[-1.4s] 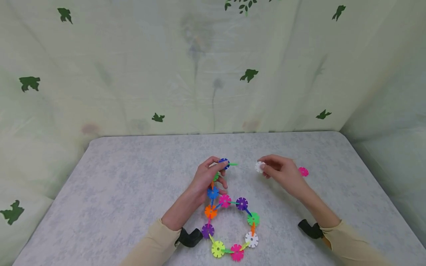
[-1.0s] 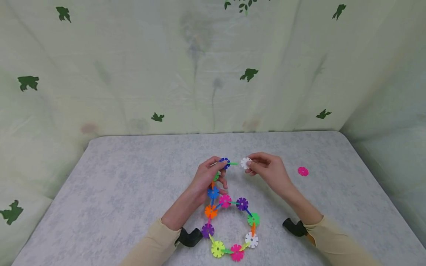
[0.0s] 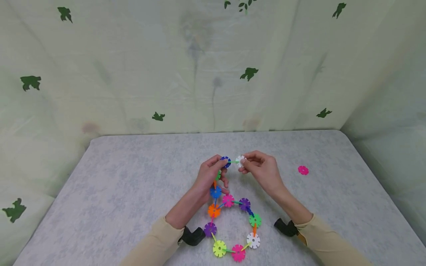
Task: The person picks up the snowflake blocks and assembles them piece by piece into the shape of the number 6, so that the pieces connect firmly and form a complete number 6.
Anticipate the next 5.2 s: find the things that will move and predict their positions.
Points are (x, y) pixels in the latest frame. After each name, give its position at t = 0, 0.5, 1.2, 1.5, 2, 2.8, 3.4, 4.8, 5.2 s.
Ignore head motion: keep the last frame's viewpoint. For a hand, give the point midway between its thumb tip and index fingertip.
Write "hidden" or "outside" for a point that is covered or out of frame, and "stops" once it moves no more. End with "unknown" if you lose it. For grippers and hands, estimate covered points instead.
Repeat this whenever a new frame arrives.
pink snowflake block: (304, 171) (304, 171) (304, 171) (304, 171) (304, 171) (286, 166) (260, 163) (251, 161) (252, 159)
right hand: (235, 159) (237, 158) (266, 165) (288, 167) (299, 171) (279, 167) (254, 164) (244, 163) (245, 161)

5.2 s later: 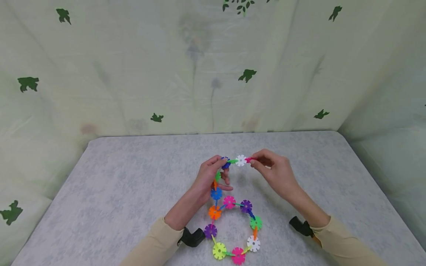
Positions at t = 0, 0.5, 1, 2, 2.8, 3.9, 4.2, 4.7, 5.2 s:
multicolored snowflake block assembly: (229, 202) (230, 202) (230, 202) (232, 201) (232, 202) (231, 200) (231, 199) (225, 188) (223, 186)
white snowflake block: (241, 160) (241, 161) (239, 161) (240, 163) (240, 164) (240, 158) (241, 158) (233, 154) (233, 156)
pink snowflake block: (250, 160) (249, 160) (248, 161) (249, 163) (248, 164) (248, 157) (248, 156) (241, 153) (240, 155)
left hand: (220, 163) (220, 163) (219, 163) (217, 163) (217, 163) (218, 161) (218, 161) (212, 155) (211, 156)
right hand: (244, 162) (243, 163) (242, 163) (244, 165) (241, 167) (242, 206) (241, 207) (235, 194) (233, 193)

